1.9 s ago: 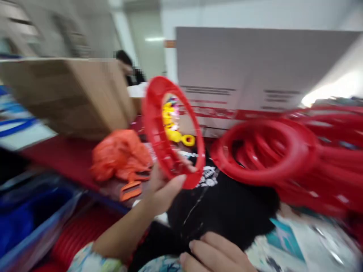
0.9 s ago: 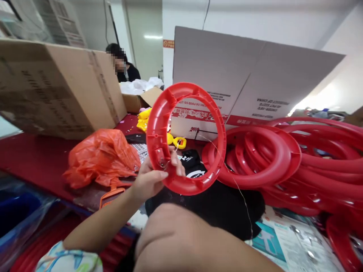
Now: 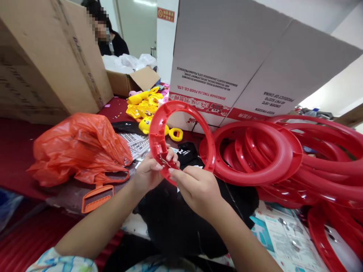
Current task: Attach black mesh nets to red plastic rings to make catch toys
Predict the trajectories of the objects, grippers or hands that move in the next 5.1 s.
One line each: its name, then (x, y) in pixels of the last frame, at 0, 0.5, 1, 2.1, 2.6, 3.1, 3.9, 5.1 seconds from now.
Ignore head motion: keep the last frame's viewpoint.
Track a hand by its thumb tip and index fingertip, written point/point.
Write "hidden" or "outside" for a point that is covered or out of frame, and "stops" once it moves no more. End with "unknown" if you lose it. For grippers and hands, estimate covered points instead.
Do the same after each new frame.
red plastic ring half: (182, 145) (179, 139) (172, 130) (176, 139) (174, 139) (172, 134) (169, 165) (157, 166)
thin wire light string: (224, 189) (232, 203) (237, 207) (239, 203) (238, 203) (239, 203) (239, 205) hidden
left hand: (163, 166)/(168, 147) (168, 171)/(168, 152) (180, 187)/(174, 166) (181, 186)/(179, 163) (181, 187)/(181, 168) (179, 193)/(180, 171) (182, 181)/(181, 214) (196, 195)/(204, 176)
right hand: (178, 175)/(169, 168) (182, 176)/(176, 174) (185, 178)/(184, 181) (187, 179)/(190, 184) (184, 180)/(190, 189) (185, 178)/(185, 177) (188, 183)/(184, 186) (208, 190)/(203, 190)

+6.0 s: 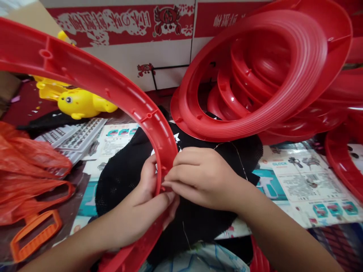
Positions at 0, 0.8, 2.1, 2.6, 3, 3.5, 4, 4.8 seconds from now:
red plastic ring half: (74, 159) (72, 151) (67, 178) (80, 165) (81, 171) (76, 182) (81, 180) (74, 188)
thin wire light string: (239, 159) (246, 158) (238, 159) (237, 157) (236, 158) (185, 232) (186, 234) (186, 235)
left hand: (175, 185)/(172, 161) (175, 175)/(174, 163) (173, 169)/(179, 164) (180, 179)/(180, 171) (176, 186)/(176, 171) (175, 181)/(173, 167) (177, 195)/(178, 170) (175, 183)/(179, 177)
right hand: (165, 177)/(169, 182) (176, 161)/(177, 167) (174, 162)/(174, 163) (174, 166)/(175, 168) (170, 169)/(173, 171) (175, 159)/(174, 163) (175, 163)/(171, 169) (175, 165)/(174, 168)

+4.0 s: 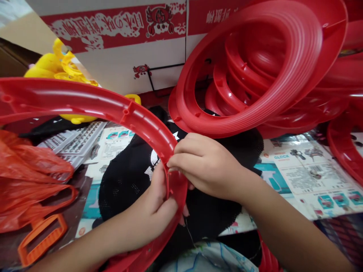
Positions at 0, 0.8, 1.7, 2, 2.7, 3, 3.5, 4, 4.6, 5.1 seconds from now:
red plastic ring half: (82, 181) (75, 189) (80, 188) (79, 200) (78, 196) (77, 200) (78, 193) (93, 186) (94, 176) (95, 175)
thin wire light string: (189, 230) (189, 231) (189, 234) (190, 235) (186, 228) (191, 231) (184, 236) (187, 241) (180, 235) (179, 232)
left hand: (179, 193)/(179, 168) (177, 181)/(180, 174) (185, 195)/(181, 169) (176, 184)/(167, 155) (177, 179)/(183, 162) (180, 182)/(186, 161) (181, 189)/(186, 160) (186, 208)/(191, 169) (178, 192)/(185, 178) (180, 181)/(186, 188)
right hand: (175, 160)/(171, 167) (175, 162)/(174, 166) (175, 163)/(170, 166) (171, 169)/(167, 171) (174, 166)/(174, 172) (178, 165)/(183, 167) (172, 162)/(174, 166) (178, 176)/(175, 183) (179, 168)/(172, 175) (175, 170)/(176, 176)

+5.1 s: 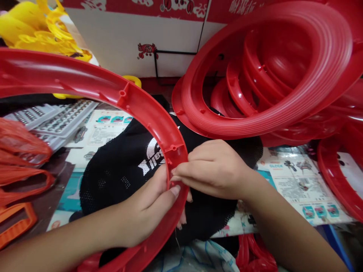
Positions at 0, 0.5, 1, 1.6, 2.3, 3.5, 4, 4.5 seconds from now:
red plastic ring half: (82, 166) (83, 166) (75, 175) (73, 168) (90, 160) (84, 180) (83, 181) (84, 183)
thin wire light string: (177, 239) (176, 238) (173, 234) (171, 235) (176, 238) (183, 240) (185, 245) (186, 247)
left hand: (181, 182)/(185, 189) (183, 181)/(184, 186) (176, 184)/(179, 180) (176, 185)/(177, 182) (180, 188)/(182, 185) (177, 184)/(183, 168) (175, 196)/(186, 170) (179, 204)/(186, 181)
right hand: (179, 171)/(177, 176) (178, 175)/(179, 178) (176, 176)/(177, 178) (173, 174)/(172, 179) (185, 159)/(179, 163) (188, 164)/(184, 169) (185, 169)/(178, 174) (185, 167)/(179, 174)

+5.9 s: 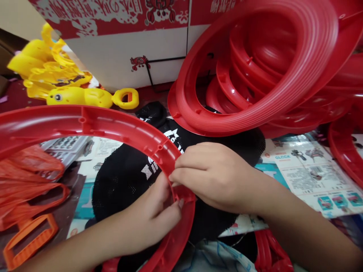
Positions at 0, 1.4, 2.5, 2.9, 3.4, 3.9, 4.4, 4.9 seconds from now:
red plastic ring half: (88, 196) (88, 205) (91, 203) (87, 210) (91, 203) (95, 202) (102, 210) (96, 209)
thin wire light string: hidden hidden hidden (198, 237) (216, 216) (219, 215) stops
left hand: (183, 196)/(189, 170) (184, 200)/(184, 180) (188, 210)/(192, 182) (181, 192)/(180, 168) (179, 214)/(194, 191) (191, 215)/(195, 179) (187, 188)/(185, 180) (194, 211)/(194, 194)
right hand: (174, 176)/(178, 179) (172, 181)/(176, 185) (177, 167)/(177, 173) (175, 169)/(179, 172) (180, 164)/(182, 176) (177, 172)/(182, 177) (174, 172)/(181, 175) (178, 169)/(181, 174)

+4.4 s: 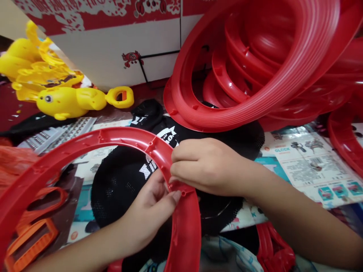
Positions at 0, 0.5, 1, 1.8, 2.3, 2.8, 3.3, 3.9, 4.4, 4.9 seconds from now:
red plastic ring half: (98, 212) (91, 211) (95, 211) (87, 206) (94, 205) (87, 207) (86, 209) (90, 209) (94, 207) (89, 212)
left hand: (186, 185)/(184, 176) (195, 207)/(194, 191) (188, 196)/(193, 174) (183, 199)/(176, 175) (190, 211)/(190, 183) (182, 187)/(180, 175) (185, 207)/(193, 180) (191, 220)/(197, 191) (198, 211)/(196, 181) (188, 191)/(187, 173)
right hand: (172, 170)/(180, 172) (175, 166)/(179, 171) (177, 168)/(177, 174) (176, 160)/(177, 167) (174, 164)/(176, 169) (173, 166)/(177, 169) (174, 172)/(175, 180) (180, 174)/(178, 187) (180, 173)/(182, 182) (177, 165)/(178, 170)

